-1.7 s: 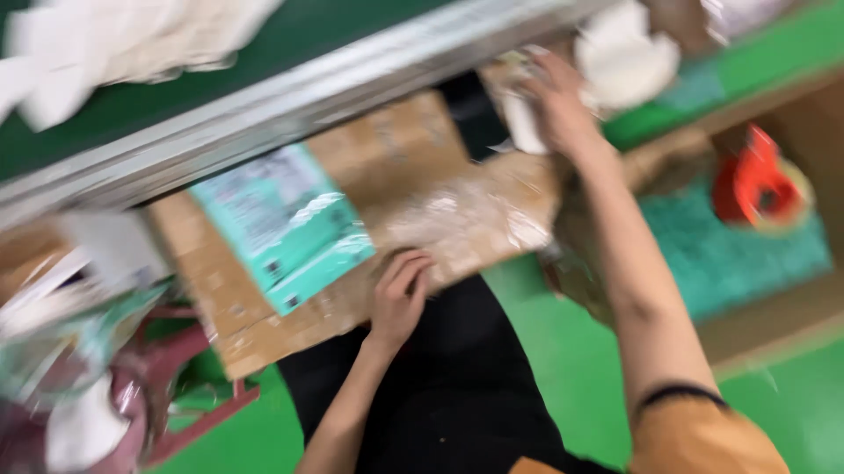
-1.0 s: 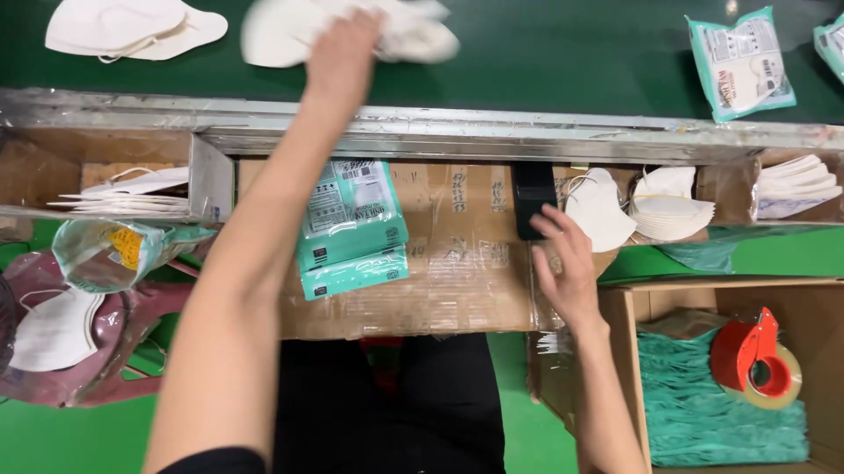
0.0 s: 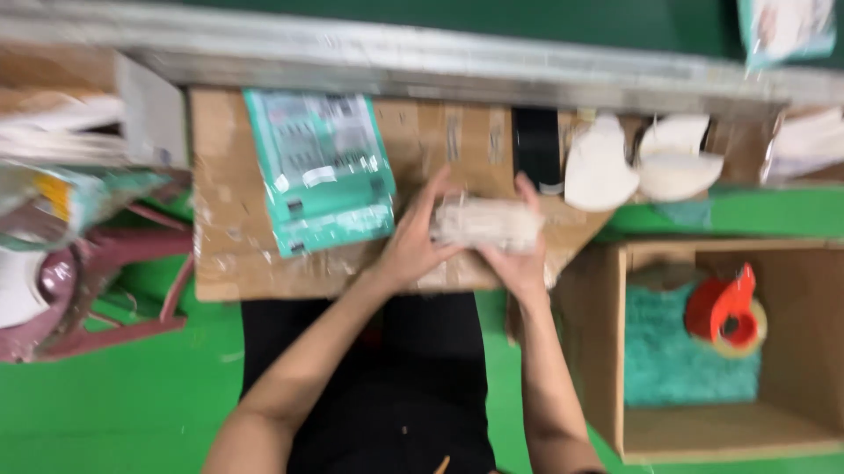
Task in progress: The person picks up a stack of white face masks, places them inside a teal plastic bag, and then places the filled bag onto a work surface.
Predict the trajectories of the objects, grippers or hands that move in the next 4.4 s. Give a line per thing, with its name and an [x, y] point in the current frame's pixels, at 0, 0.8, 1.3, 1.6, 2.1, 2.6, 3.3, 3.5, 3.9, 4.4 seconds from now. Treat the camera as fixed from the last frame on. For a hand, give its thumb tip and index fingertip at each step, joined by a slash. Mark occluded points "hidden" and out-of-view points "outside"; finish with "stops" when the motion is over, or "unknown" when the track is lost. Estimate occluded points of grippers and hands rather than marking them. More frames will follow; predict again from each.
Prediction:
stack of white face masks: [485, 224] [471, 215] [396, 214] [379, 255] [418, 264] [405, 183] [425, 278] [433, 312] [432, 314] hidden
teal plastic bag: [316, 154] [350, 171] [350, 175] [350, 177] [350, 181] [390, 167] [437, 279] [423, 293] [422, 299] [388, 301]
left hand: [460, 240]/[449, 170] [369, 212]/[369, 197] unknown
right hand: [466, 245]/[512, 181] [502, 237]/[511, 220] [407, 210]/[416, 185] [373, 241]/[383, 219] [420, 242]/[455, 209] [441, 247]/[429, 232] [465, 290]/[484, 276] [502, 267]/[511, 254] [497, 268]/[501, 264] [445, 310]/[456, 301]

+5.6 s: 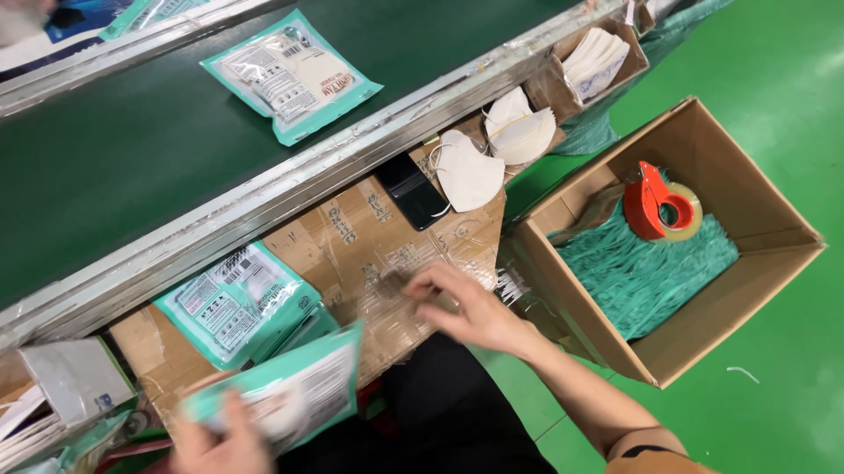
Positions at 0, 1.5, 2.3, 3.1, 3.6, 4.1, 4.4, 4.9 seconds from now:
teal plastic bag: [283, 395] hidden [408, 27] [408, 27] [408, 27] [408, 27] hidden hidden
stack of white face masks: hidden hidden hidden [67, 173] [412, 275] [389, 284] [389, 270] [397, 244]
teal plastic bag: [237, 303] [237, 303] [230, 304] [222, 319] [222, 319] [222, 319] [222, 319] [203, 315]
right hand: [416, 317]/[412, 300] [355, 311]/[346, 304] [293, 312]/[289, 267] [323, 286]/[316, 263] [405, 279]/[395, 243] [392, 308]/[397, 234] [397, 307]/[403, 235] [414, 243]/[410, 229]

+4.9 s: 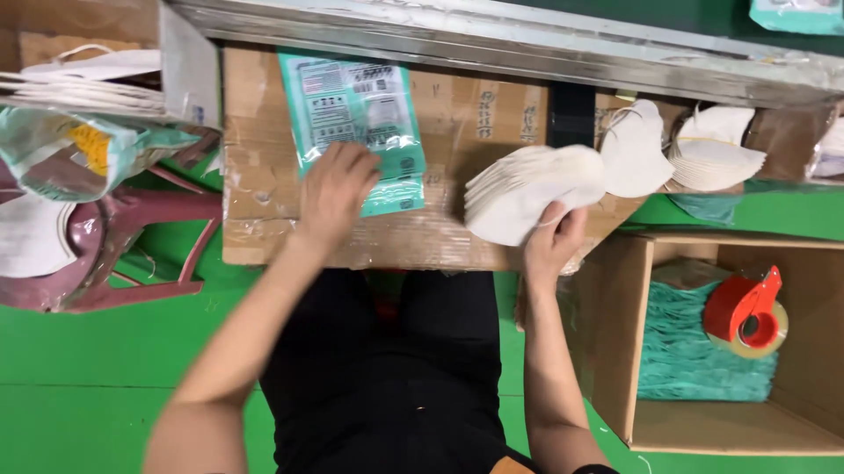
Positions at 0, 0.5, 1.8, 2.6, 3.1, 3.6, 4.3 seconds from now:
stack of white face masks: [531, 192] [410, 176] [470, 164] [487, 262] [466, 290] [471, 277] hidden
teal plastic bag: [353, 116] [340, 114] [479, 164] [502, 234] [461, 267] [442, 252] outside
left hand: [375, 179]/[377, 168] [376, 157]/[378, 144] [464, 228]/[445, 206] [429, 233]/[432, 218] [437, 252]/[438, 239] [463, 246]/[468, 238] [484, 294]/[494, 277]
right hand: [550, 204]/[554, 189] [427, 158]/[432, 140] [484, 191]/[478, 177] [567, 227]/[567, 217] [517, 244]/[527, 244] [500, 285]/[506, 258] [496, 223]/[492, 214]

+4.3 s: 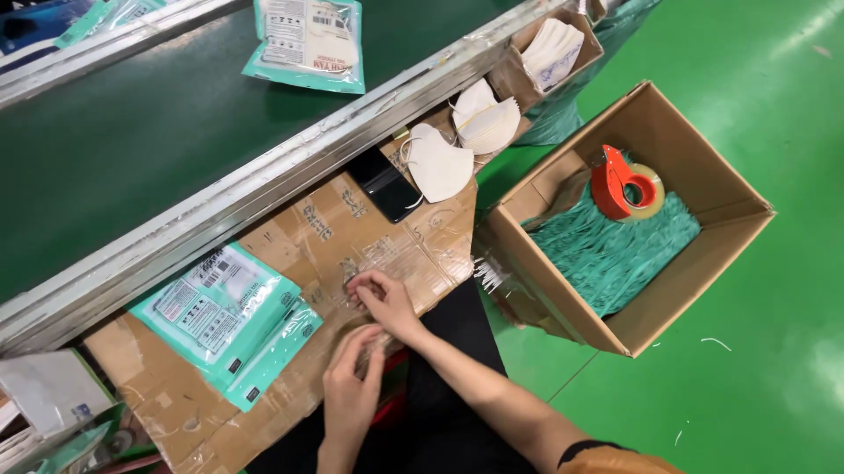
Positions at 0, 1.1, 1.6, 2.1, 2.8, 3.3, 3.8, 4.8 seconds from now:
stack of white face masks: hidden outside outside outside outside outside outside [357, 278]
left hand: [379, 349]/[376, 331] [359, 368]/[356, 360] [367, 379]/[361, 367] [377, 361]/[370, 356] [352, 350]/[344, 348] [151, 311]/[135, 293] [72, 248]/outside [359, 314]/[291, 261]
right hand: [359, 289]/[351, 285] [345, 326]/[339, 326] [342, 322]/[336, 323] unknown

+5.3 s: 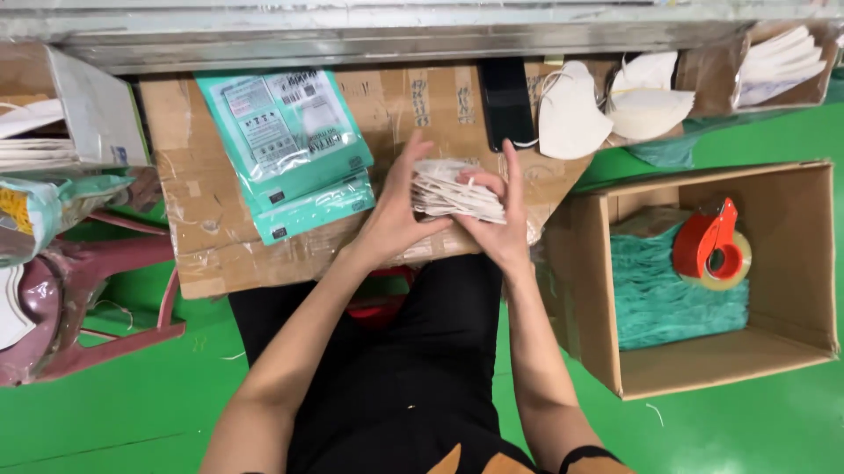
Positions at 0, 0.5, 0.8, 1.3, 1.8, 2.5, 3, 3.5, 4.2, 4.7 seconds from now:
stack of white face masks: [456, 194] [461, 183] [464, 189] [458, 193] [419, 171] [394, 215] [383, 195] [373, 127] [427, 255] [439, 259]
teal plastic bag: [283, 134] [283, 134] [283, 134] [283, 134] [297, 129] [337, 131] [361, 124] [385, 117] [434, 243] [443, 246]
left hand: [452, 225]/[421, 132] [446, 221]/[430, 155] [450, 235]/[427, 150] [439, 220]/[419, 158] [322, 183]/[331, 165] [352, 190]/[348, 183] unknown
right hand: [448, 213]/[514, 140] [449, 219]/[472, 166] [447, 223]/[510, 147] [483, 212]/[486, 189] [444, 176]/[464, 159] [392, 201]/[407, 187] [382, 182]/[407, 161] [402, 188]/[392, 180] [486, 207]/[482, 199] [480, 201]/[480, 196]

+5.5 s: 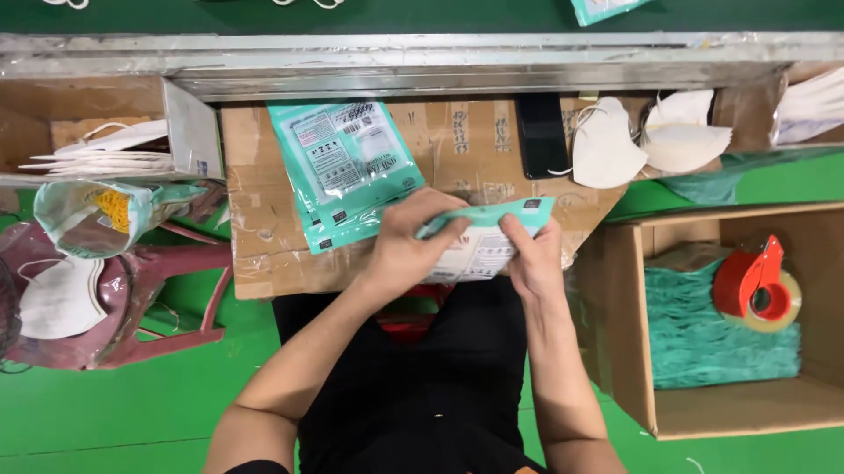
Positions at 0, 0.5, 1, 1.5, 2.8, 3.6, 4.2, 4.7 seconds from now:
stack of white face masks: [472, 253] [752, 68] hidden hidden hidden hidden hidden hidden
teal plastic bag: [477, 240] [755, 64] hidden hidden hidden hidden hidden hidden
stack of white face masks: hidden outside [498, 138] [481, 212] [421, 212] [423, 167] [445, 214] [467, 259]
teal plastic bag: [346, 161] [346, 161] [346, 161] [346, 161] [399, 138] [373, 136] [449, 217] [468, 247]
left hand: [465, 221]/[464, 208] [366, 13]/outside [491, 146]/[515, 126] [476, 242]/[441, 162] [384, 168]/[381, 171] [413, 209]/[408, 201] [431, 217]/[433, 197] [411, 222]/[398, 235]
right hand: [508, 222]/[505, 212] [726, 166]/[722, 150] [545, 167]/[588, 109] [479, 229]/[515, 167] [435, 192]/[443, 181] [445, 212]/[432, 208] [465, 228]/[470, 210] [529, 200]/[529, 199]

